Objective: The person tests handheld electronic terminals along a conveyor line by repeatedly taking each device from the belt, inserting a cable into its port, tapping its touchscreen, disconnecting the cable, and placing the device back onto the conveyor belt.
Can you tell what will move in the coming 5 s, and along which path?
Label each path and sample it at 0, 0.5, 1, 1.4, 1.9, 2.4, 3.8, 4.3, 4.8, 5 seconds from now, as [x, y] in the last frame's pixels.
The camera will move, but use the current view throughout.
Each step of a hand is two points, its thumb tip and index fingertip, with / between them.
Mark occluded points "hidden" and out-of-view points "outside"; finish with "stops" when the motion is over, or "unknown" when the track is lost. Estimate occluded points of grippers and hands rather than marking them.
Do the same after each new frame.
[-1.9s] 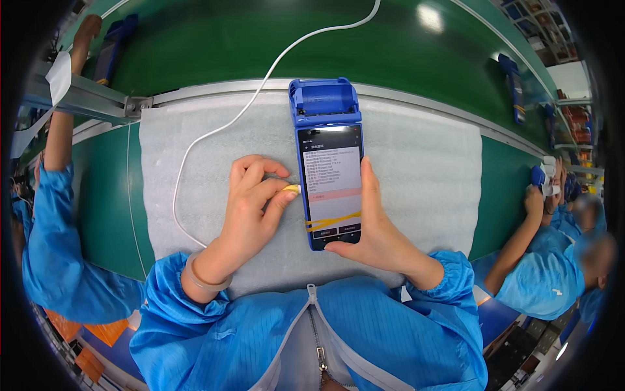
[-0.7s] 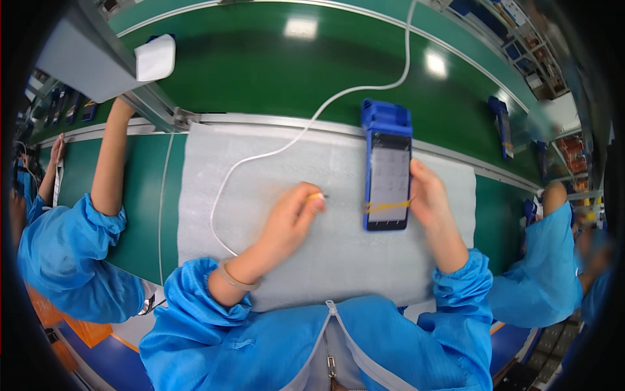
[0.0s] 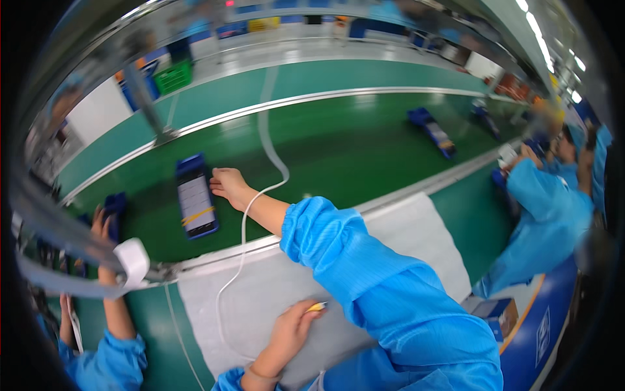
white cable with yellow-taped plug: [246, 210] [274, 210] [265, 225] [262, 248] [261, 251] [261, 258] [254, 264] stops
blue handheld terminal: [433, 133] [437, 131] [409, 145] [342, 272] [337, 283] [338, 280] [329, 280] stops
left hand: [316, 313]/[319, 304] [297, 304]/[300, 303] [307, 305]/[309, 304] [324, 301]/[327, 303] [327, 304]/[329, 307] [328, 306]/[329, 309] [309, 310]/[307, 309] stops
right hand: [219, 169]/[216, 170] [445, 131]/[454, 135] [413, 141]/[415, 143] [363, 261]/[360, 236] [358, 272]/[352, 247] [360, 272]/[355, 247] [366, 316]/[351, 266] [360, 321]/[353, 267] [349, 327]/[355, 265] [350, 327]/[354, 265]

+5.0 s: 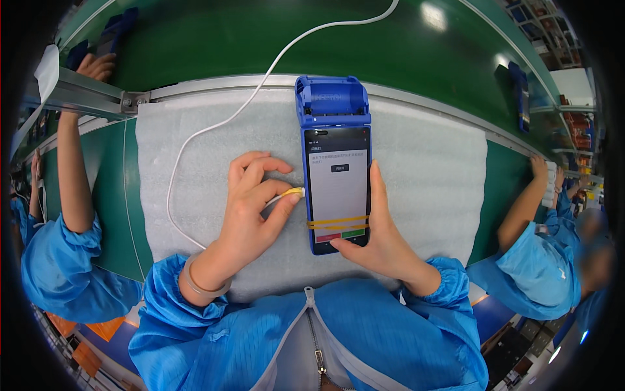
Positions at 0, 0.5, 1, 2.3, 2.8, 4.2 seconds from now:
white cable with yellow-taped plug: [237, 114] hidden hidden [244, 107] [266, 90] [275, 63]
blue handheld terminal: [336, 166] [335, 165] [336, 164] [336, 178] [350, 38] [156, 20]
blue handheld terminal: [520, 96] [520, 96] [520, 96] [520, 96] [520, 96] [489, 86]
right hand: [335, 241]/[376, 162] [341, 242]/[374, 163] [336, 237]/[377, 159] [379, 154]/[353, 143] [383, 33]/[364, 27] [497, 83]/[493, 87]

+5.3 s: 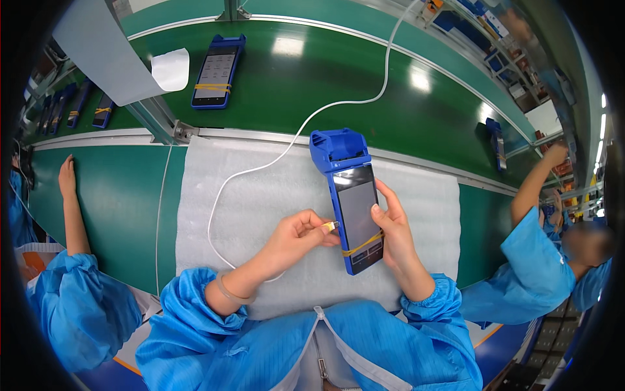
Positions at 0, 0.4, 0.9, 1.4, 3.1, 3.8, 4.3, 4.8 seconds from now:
white cable with yellow-taped plug: [291, 145] [296, 147] [287, 155] [282, 158] [273, 163] stops
left hand: [327, 229]/[327, 233] [326, 232]/[325, 233] [315, 227]/[315, 224] [310, 228]/[308, 225] [313, 231]/[311, 225] stops
right hand: [374, 207]/[373, 181] [375, 212]/[380, 185] [361, 218]/[370, 192] [357, 254]/[368, 193] [348, 261]/[372, 193] [341, 262]/[375, 193] [345, 267]/[372, 196] [340, 271]/[371, 197]

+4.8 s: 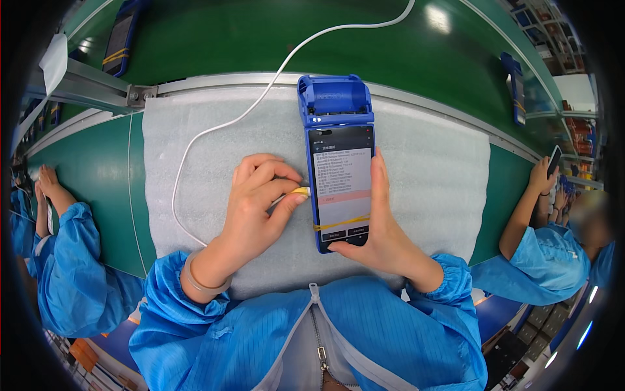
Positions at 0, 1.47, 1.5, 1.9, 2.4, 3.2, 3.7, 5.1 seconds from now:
white cable with yellow-taped plug: [241, 116] [292, 74] [291, 74] [281, 34] [306, 41] [284, 56] [266, 88] [255, 99]
blue handheld terminal: [339, 164] [363, 16] outside outside [154, 35] stops
blue handheld terminal: [515, 89] [515, 89] [515, 89] [515, 89] [503, 71] [382, 140] [348, 162] [350, 161]
left hand: [301, 199]/[297, 191] [318, 196]/[319, 185] [319, 196]/[321, 185] [317, 205]/[322, 196] [295, 200]/[297, 198] [310, 185]/[310, 191] [320, 180]/[322, 186] [313, 195]/[316, 197]
right hand: [335, 245]/[378, 156] [400, 43]/[385, 35] [383, 26]/[370, 19] outside [513, 74]/[512, 84] [411, 140]/[402, 120] [388, 166]/[391, 131] [380, 181]/[392, 147]

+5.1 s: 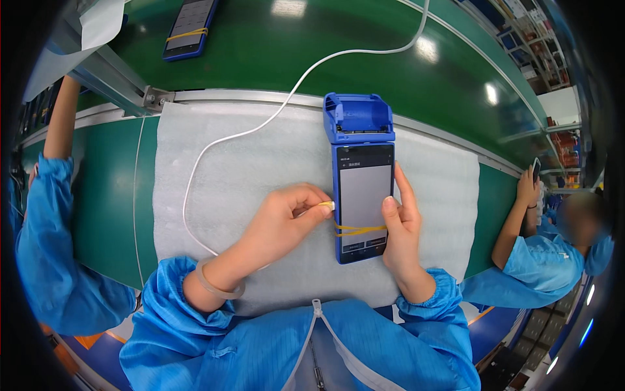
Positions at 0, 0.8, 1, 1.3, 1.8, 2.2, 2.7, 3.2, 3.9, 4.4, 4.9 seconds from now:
white cable with yellow-taped plug: [273, 117] [254, 126] [258, 123] [257, 123] [254, 126] [253, 126] hidden hidden [253, 128] [263, 121] [287, 113]
blue handheld terminal: [361, 179] [352, 189] [353, 188] [355, 188] [356, 189] [356, 190] [358, 190] [358, 190] [358, 192] [369, 188] [389, 160]
left hand: [325, 211]/[328, 214] [314, 222]/[311, 216] stops
right hand: [387, 198]/[396, 168] [371, 253]/[385, 183] [371, 250]/[384, 184] [378, 246]/[385, 182] [368, 247]/[387, 184] [371, 250]/[388, 183] [355, 254]/[390, 181] [355, 255]/[392, 181] [346, 264]/[389, 182] [402, 179]/[372, 165] [414, 158]/[391, 146]

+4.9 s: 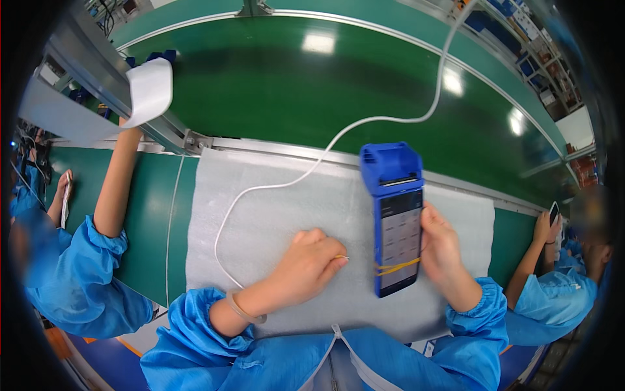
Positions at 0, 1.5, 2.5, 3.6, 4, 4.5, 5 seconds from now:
white cable with yellow-taped plug: [314, 166] [337, 124] [378, 115] [340, 120] [327, 140] [341, 149] [344, 133]
blue handheld terminal: [395, 220] [234, 66] stops
left hand: [347, 263]/[345, 259] [352, 208]/[358, 205] [349, 183]/[353, 175] [362, 167]/[367, 166] [365, 175]/[370, 172] [353, 217]/[357, 209] [350, 190]/[355, 187]
right hand: [427, 210]/[407, 197] [372, 182]/[364, 191] [352, 206]/[363, 176] [350, 183]/[359, 157] [367, 184]/[359, 166] [364, 234]/[358, 219] [358, 209]/[351, 195]

